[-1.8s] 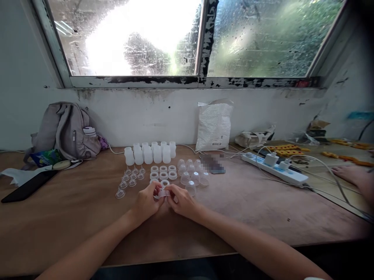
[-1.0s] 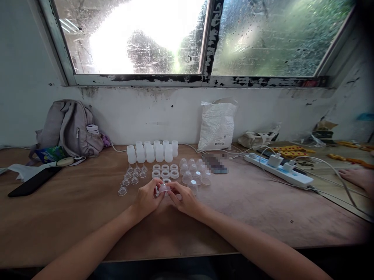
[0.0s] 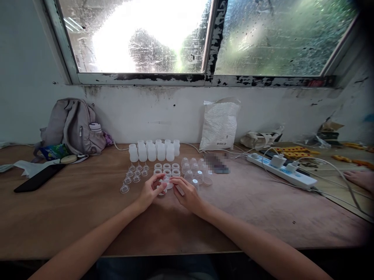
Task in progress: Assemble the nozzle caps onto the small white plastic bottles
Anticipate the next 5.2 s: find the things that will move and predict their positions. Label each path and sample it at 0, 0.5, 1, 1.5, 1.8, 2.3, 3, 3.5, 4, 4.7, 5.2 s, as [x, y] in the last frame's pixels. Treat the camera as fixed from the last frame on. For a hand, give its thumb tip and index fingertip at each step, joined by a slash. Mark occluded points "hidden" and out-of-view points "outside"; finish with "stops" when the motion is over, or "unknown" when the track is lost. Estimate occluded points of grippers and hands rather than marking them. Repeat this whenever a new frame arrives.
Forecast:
white collar with clear nozzle: [165, 184] [159, 179] [157, 177] [157, 177] [161, 178] [171, 180] [174, 180] [179, 177] [180, 177] [172, 170] [179, 179]
small white plastic bottle: [176, 149] [176, 149] [176, 149] [174, 173] [173, 190] [171, 195] [173, 194] [170, 196] [173, 193] [167, 187] [173, 197]
left hand: [166, 184]/[166, 176] [162, 180]/[158, 175] [161, 179]/[158, 172] [158, 177]/[157, 172] [160, 179]/[159, 173] [172, 179]/[174, 175] [178, 194]/[176, 178] [175, 200]/[179, 194] [178, 197]/[176, 190] [173, 191]/[174, 186] [181, 200]/[180, 193]
right hand: [177, 189]/[168, 184] [184, 144]/[181, 139] [180, 144]/[180, 143] [180, 164]/[181, 157] [175, 187]/[174, 173] [171, 196]/[169, 182] [177, 187]/[174, 174] [183, 182]/[176, 170] [185, 175]/[174, 168] [186, 175]/[179, 164] [183, 180]/[174, 170]

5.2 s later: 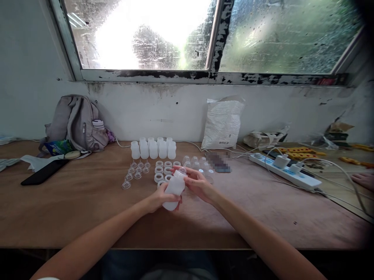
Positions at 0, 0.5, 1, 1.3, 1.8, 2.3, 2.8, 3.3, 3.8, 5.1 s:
white collar with clear nozzle: [180, 176] [184, 180] [169, 166] [165, 163] [171, 164] [181, 177] [182, 184] [184, 193] [185, 197] hidden
small white plastic bottle: [174, 194] [178, 197] [168, 180] [162, 177] [164, 174] [168, 180] [170, 186] [171, 194] [172, 197] hidden
clear dome cap: hidden hidden hidden hidden [192, 179] [197, 174] [190, 184] [190, 193] [191, 198] hidden
left hand: [181, 197]/[181, 190] [185, 203]/[184, 197] [176, 191]/[173, 186] [170, 185]/[166, 176] [172, 180]/[166, 168] [170, 186]/[169, 173] [171, 192]/[174, 178] [171, 200]/[177, 185] [172, 203]/[179, 189] [162, 173]/[164, 165]
right hand: [184, 177]/[175, 167] [181, 175]/[176, 173] [161, 169]/[163, 163] [157, 164]/[160, 162] [190, 184]/[190, 178] [194, 178]/[196, 168] [186, 192]/[184, 179] [186, 201]/[182, 186] [186, 206]/[183, 190] unknown

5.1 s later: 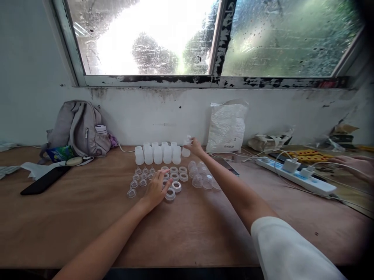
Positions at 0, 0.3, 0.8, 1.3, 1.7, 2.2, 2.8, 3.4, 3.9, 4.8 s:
clear silicone nozzle: [131, 193] [131, 193] [131, 193] [131, 193] [131, 193] [131, 193] [131, 193] [139, 189] [177, 198] [176, 199]
white screw collar ring: [170, 195] [170, 195] [170, 195] [170, 195] [170, 195] [170, 195] [170, 195] [169, 194] [183, 191] [179, 200]
left hand: [170, 180]/[171, 172] [171, 182]/[173, 184] [172, 184]/[173, 185] [170, 182]/[171, 184] [164, 181]/[167, 180] [166, 183]/[168, 182] [138, 182]/[139, 176] [140, 191]/[139, 188] [180, 202]/[178, 193] [180, 209]/[179, 195]

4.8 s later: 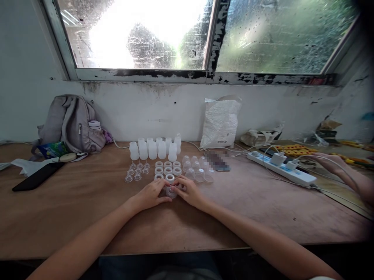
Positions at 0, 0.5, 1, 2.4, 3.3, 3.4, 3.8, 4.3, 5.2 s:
left hand: [172, 200]/[172, 187] [178, 198]/[172, 182] [174, 195]/[175, 182] [174, 200]/[175, 185] [173, 199]/[174, 185] [173, 200]/[174, 186] [172, 199]/[173, 185] [172, 189]/[172, 183] [169, 193]/[171, 187]
right hand: [172, 187]/[172, 188] [174, 182]/[175, 185] [172, 186]/[175, 195] [174, 189]/[176, 196] [177, 190]/[180, 196] [177, 190]/[181, 196] [178, 190]/[182, 196] [176, 181]/[178, 189] [176, 194]/[173, 186]

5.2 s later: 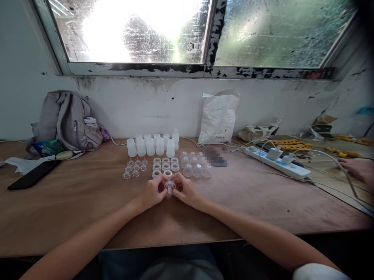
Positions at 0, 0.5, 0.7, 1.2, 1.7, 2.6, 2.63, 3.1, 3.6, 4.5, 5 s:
small white plastic bottle: [170, 149] [170, 149] [170, 149] [170, 149] [170, 149] [170, 149] [170, 149] [170, 148] [176, 160] [172, 183] [169, 183]
clear silicone nozzle: [169, 187] [169, 187] [169, 187] [170, 188] [168, 187] [167, 188] [167, 188] [163, 189] [164, 190] [171, 167] [170, 166]
white screw collar ring: [169, 189] [169, 188] [169, 189] [170, 189] [168, 188] [168, 190] [168, 190] [165, 191] [164, 193] [171, 171] [170, 170]
left hand: [167, 189]/[169, 183] [167, 188]/[169, 185] [167, 189]/[169, 187] [166, 190]/[169, 186] [166, 190]/[166, 186] [164, 188]/[163, 189] [164, 188]/[163, 189] [162, 189]/[165, 188] [166, 191]/[163, 187] [173, 170]/[173, 164] [173, 175]/[169, 163]
right hand: [174, 190]/[171, 182] [173, 188]/[172, 184] [173, 188]/[172, 185] [173, 192]/[170, 185] [171, 189]/[170, 187] [182, 172]/[180, 170] [181, 170]/[179, 168] [170, 146]/[171, 142] [180, 154]/[184, 142] [172, 181]/[175, 163] [170, 180]/[173, 167]

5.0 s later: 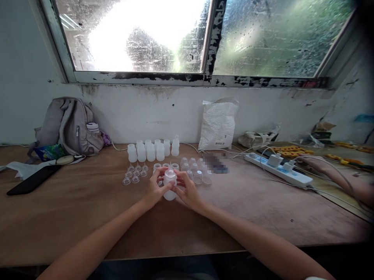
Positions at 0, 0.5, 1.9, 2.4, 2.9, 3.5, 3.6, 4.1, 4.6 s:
small white plastic bottle: [169, 190] [168, 189] [166, 191] [171, 200] [169, 198] [171, 199] [173, 200] [168, 197] [168, 198]
clear silicone nozzle: [170, 173] [168, 171] [170, 167] [177, 175] [175, 175] [177, 175] [178, 175] [173, 174] [174, 171]
left hand: [173, 181]/[169, 169] [173, 186]/[168, 170] [174, 192]/[171, 184] [178, 202]/[176, 197] [176, 201]/[174, 193] [179, 203]/[178, 197] [180, 204]/[180, 199] [176, 200]/[176, 194] [175, 199]/[176, 195]
right hand: [171, 187]/[173, 173] [172, 185]/[171, 172] [181, 175]/[173, 165] [176, 183]/[169, 174] [175, 186]/[173, 175] [176, 181]/[175, 175] [176, 182]/[172, 175] [164, 179]/[164, 176] [165, 177]/[167, 174]

